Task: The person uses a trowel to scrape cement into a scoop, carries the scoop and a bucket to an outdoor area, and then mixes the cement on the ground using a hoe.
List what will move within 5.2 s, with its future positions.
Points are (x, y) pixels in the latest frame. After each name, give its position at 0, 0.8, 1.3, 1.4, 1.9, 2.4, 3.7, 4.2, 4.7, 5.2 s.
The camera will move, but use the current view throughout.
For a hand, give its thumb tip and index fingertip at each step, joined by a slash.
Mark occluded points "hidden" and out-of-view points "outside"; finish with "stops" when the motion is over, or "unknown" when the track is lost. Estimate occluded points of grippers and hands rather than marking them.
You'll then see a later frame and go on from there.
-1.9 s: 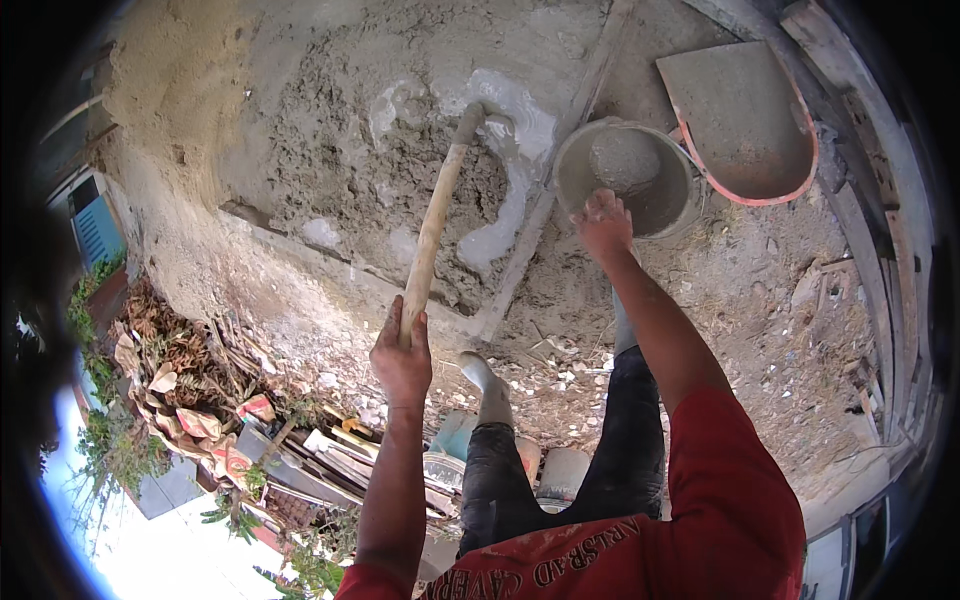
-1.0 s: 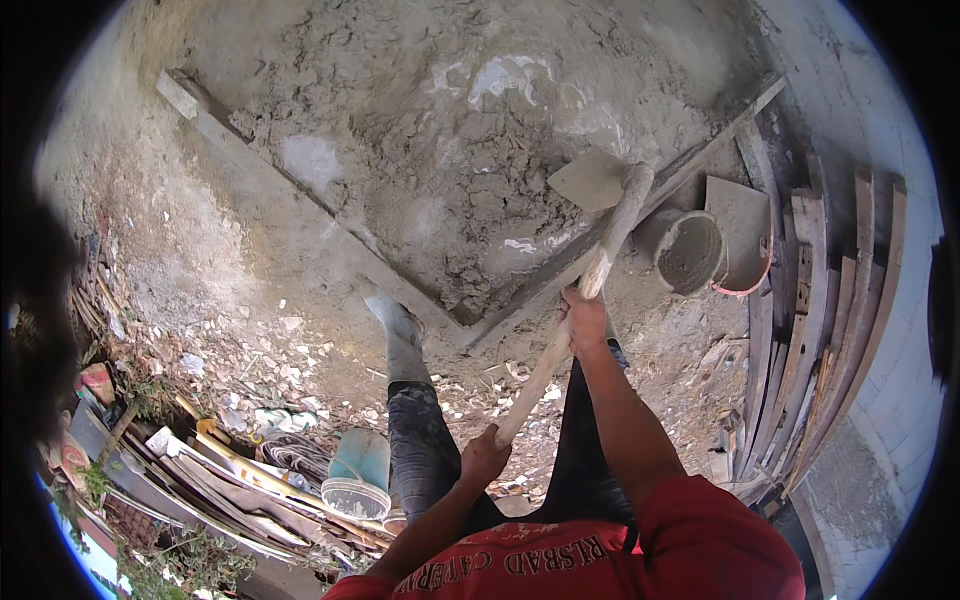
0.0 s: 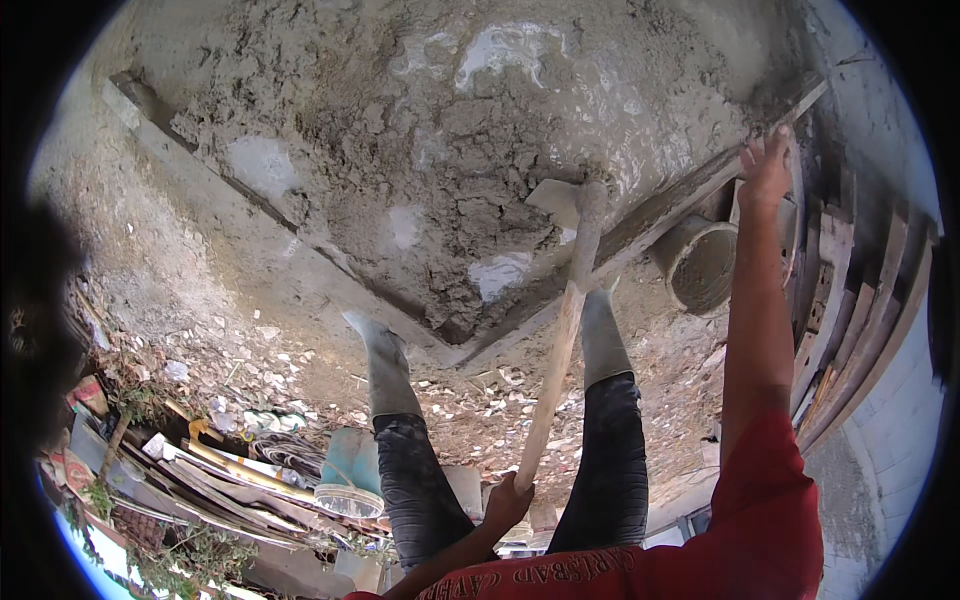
hoe with a long wooden handle: (574, 297) (496, 296) (527, 313) (459, 310) (540, 345) (433, 324) (450, 351) (566, 364) (461, 342) (483, 362)
left hand: (536, 486)/(521, 480) (564, 468)/(553, 474) (593, 473)/(584, 477) (573, 454)/(566, 460) (637, 485)/(631, 483) (564, 433)/(561, 440) (580, 473)/(574, 477) (619, 511)/(609, 502) (593, 465)/(587, 462) (603, 482)/(595, 484)
right hand: (740, 134)/(738, 139) (476, 305)/(492, 295) (504, 375)/(523, 349) (454, 386)/(472, 354) (524, 370)/(536, 366) (420, 344)/(438, 321) (455, 355)/(466, 336) (545, 388)/(556, 379) (455, 349)/(472, 335) (474, 351)/(485, 352)

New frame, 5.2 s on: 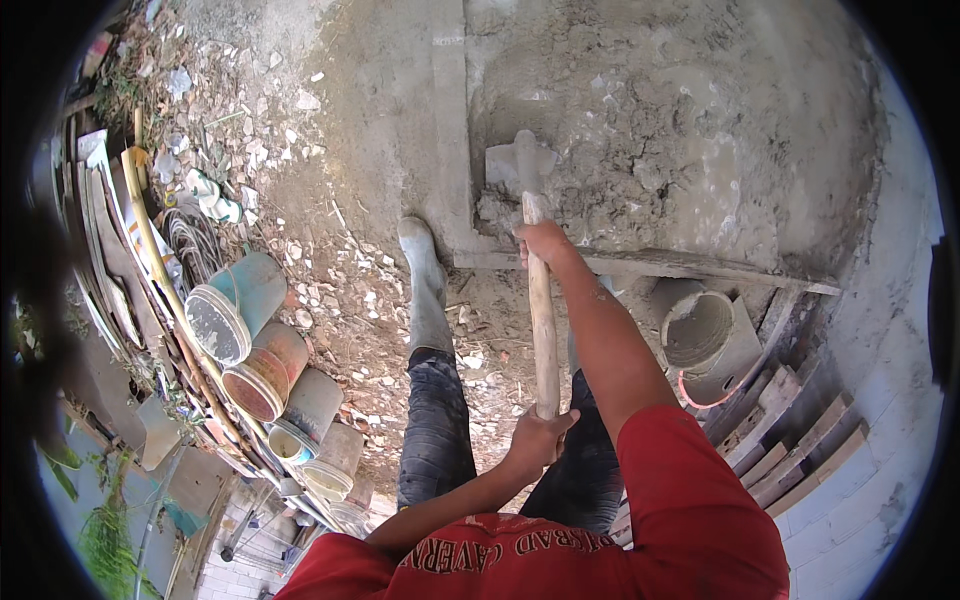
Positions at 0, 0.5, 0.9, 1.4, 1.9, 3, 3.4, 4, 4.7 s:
hoe with a long wooden handle: (535, 232) (638, 229) (502, 202) (572, 263) (520, 176) (511, 287) (514, 259) (531, 234) (665, 255)
left hand: (576, 416)/(558, 420) (551, 429)/(546, 412) (517, 395)/(506, 394) (574, 463)/(559, 449) (544, 396)/(532, 391) (492, 491)/(483, 483) (509, 437)/(502, 433) (537, 434)/(525, 433) (485, 320)/(483, 293)
right hand: (515, 229)/(521, 239) (606, 235)/(616, 238) (488, 201)/(491, 211) (559, 258)/(562, 264) (502, 188)/(510, 197) (492, 293)/(509, 296) (500, 262)/(517, 267) (520, 240)/(539, 243) (654, 237)/(644, 241)

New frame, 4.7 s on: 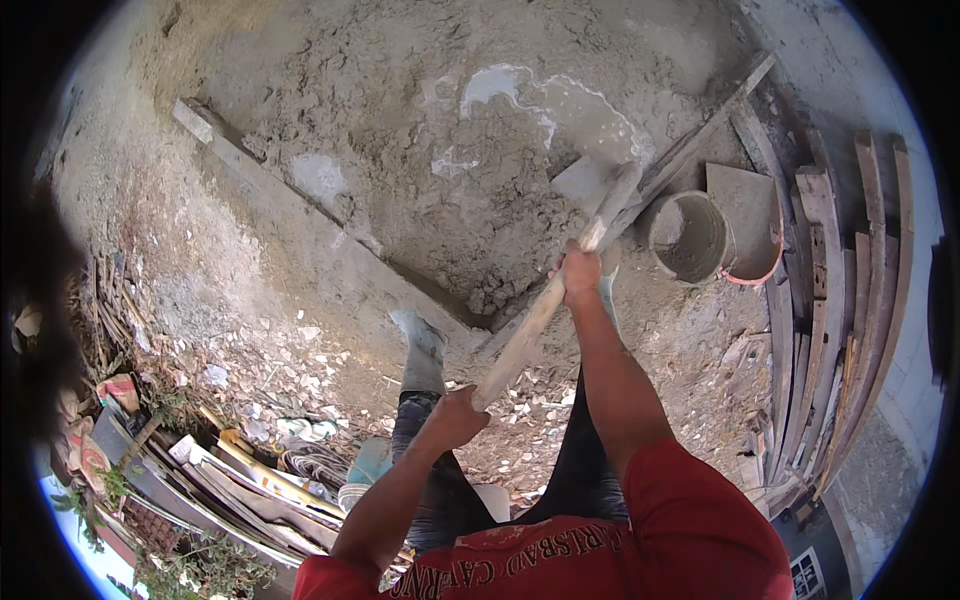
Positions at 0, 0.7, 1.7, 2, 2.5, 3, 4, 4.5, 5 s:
hoe with a long wooden handle: (583, 247) (619, 178) (565, 242) (536, 273) (485, 267) (519, 199) (506, 247) (456, 243) (502, 183)
left hand: (486, 406)/(479, 388) (533, 356)/(521, 339) (503, 397)/(491, 383) (480, 424)/(458, 413) (350, 422)/(340, 407) (571, 378)/(561, 388) (599, 429)/(592, 445) (582, 357)/(584, 352) (612, 378)/(602, 387)
right hand: (572, 236)/(568, 245) (602, 175)/(599, 188) (554, 232)/(559, 244) (522, 266)/(522, 272) (461, 262)/(468, 265) (502, 212)/(521, 206) (495, 273)/(517, 256) (437, 256)/(450, 233) (485, 217)/(511, 190)

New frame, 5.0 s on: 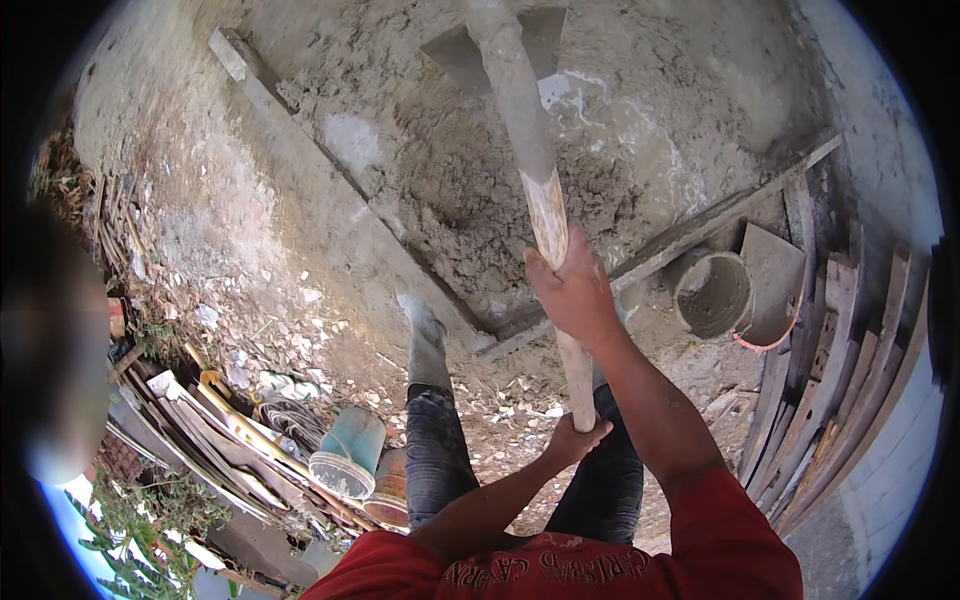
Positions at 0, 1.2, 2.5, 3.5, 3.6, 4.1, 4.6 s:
hoe with a long wooden handle: (546, 210) (533, 177) (548, 248) (627, 192) (583, 220) (649, 246) (570, 270)
left hand: (608, 423)/(596, 428) (583, 366)/(571, 370) (535, 441)/(524, 444) (541, 345)/(524, 331) (498, 389)/(480, 374) (538, 411)/(527, 394) (435, 415)/(424, 394)
right hand: (527, 255)/(558, 226) (520, 190)/(537, 178) (534, 270)/(556, 261) (611, 178)/(601, 191) (563, 209)/(557, 220) (633, 247)/(634, 253) (555, 255)/(550, 264)

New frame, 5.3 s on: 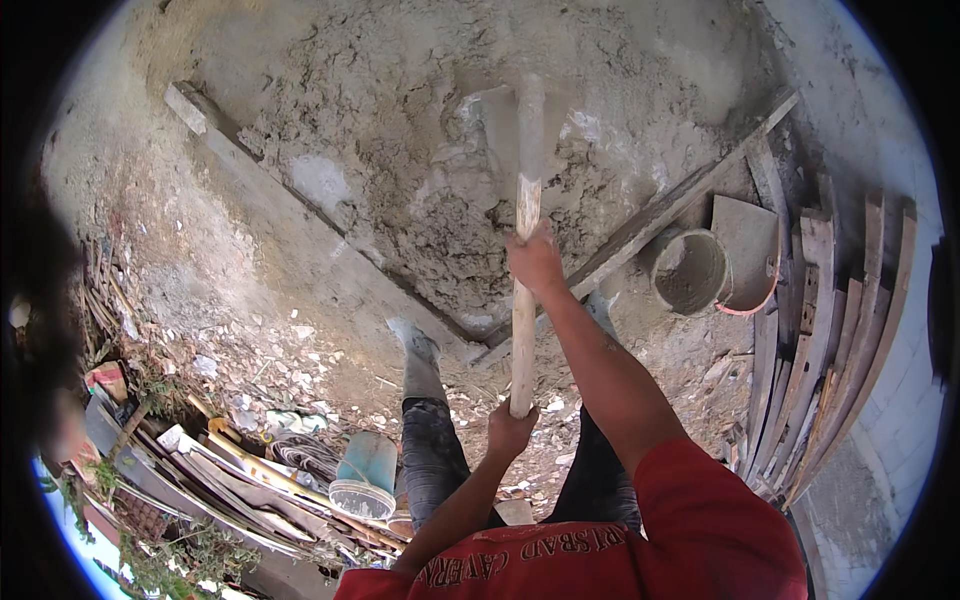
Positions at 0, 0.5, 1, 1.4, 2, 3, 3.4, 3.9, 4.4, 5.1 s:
hoe with a long wooden handle: (528, 217) (535, 290) (560, 221) (644, 235) (508, 270) (569, 280) (515, 256) (627, 250) (518, 329) (472, 316)
left hand: (532, 405)/(518, 401) (545, 479)/(527, 474) (539, 408)/(522, 403) (569, 407)/(555, 394) (364, 419)/(350, 397) (532, 440)/(518, 436) (366, 432)/(355, 413) (542, 400)/(527, 388) (488, 462)/(465, 457) (268, 423)/(264, 386)
right hand: (507, 232)/(527, 223) (522, 305)/(546, 292) (528, 222)/(537, 225) (627, 233)/(629, 238) (495, 247)/(498, 255) (548, 284)/(557, 282) (482, 245)/(497, 254) (609, 246)/(617, 251) (503, 316)/(504, 319) (446, 300)/(444, 304)

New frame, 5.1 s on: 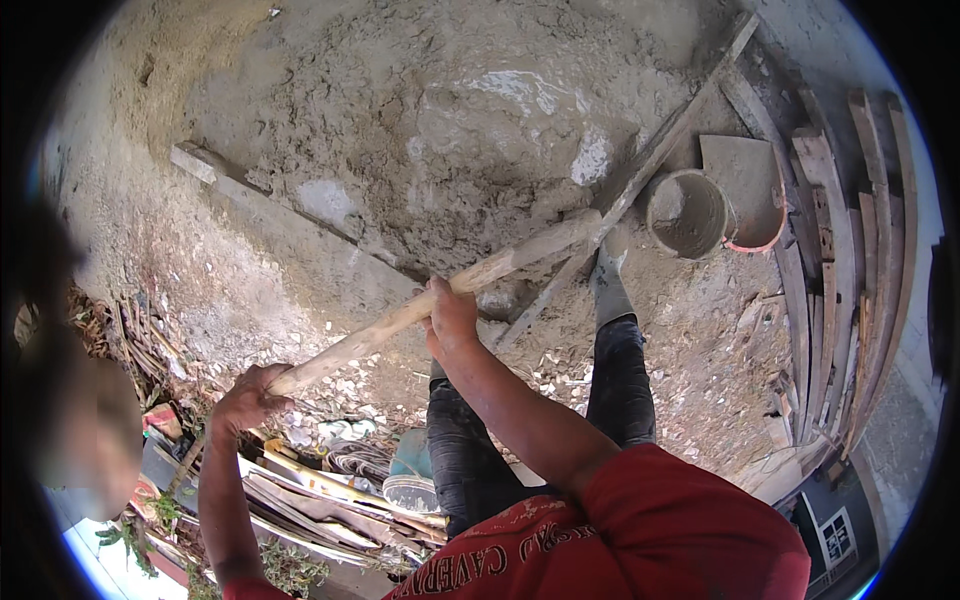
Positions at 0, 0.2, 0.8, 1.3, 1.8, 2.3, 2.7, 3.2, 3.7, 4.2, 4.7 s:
hoe with a long wooden handle: (462, 285) (509, 307) (498, 161) (549, 229) (516, 242) (570, 187) (617, 261) (734, 287) (646, 232) (496, 210) (676, 262)
left hand: (297, 402)/(292, 372) (339, 409)/(331, 391) (542, 352)/(532, 350) (603, 399)/(589, 396) (546, 419)/(531, 417) (537, 330)/(518, 317) (694, 395)/(668, 344) (639, 490)/(644, 438) (568, 394)/(560, 377) (529, 352)/(524, 358) (750, 420)/(718, 379)
right hand: (438, 275)/(439, 279) (443, 322)/(452, 314) (483, 180)/(501, 174) (538, 233)/(553, 230) (507, 259)/(529, 253) (560, 172)/(559, 182) (584, 203)/(590, 214) (713, 269)/(708, 275) (618, 244)/(623, 245) (485, 205)/(492, 209) (633, 192)/(635, 198)

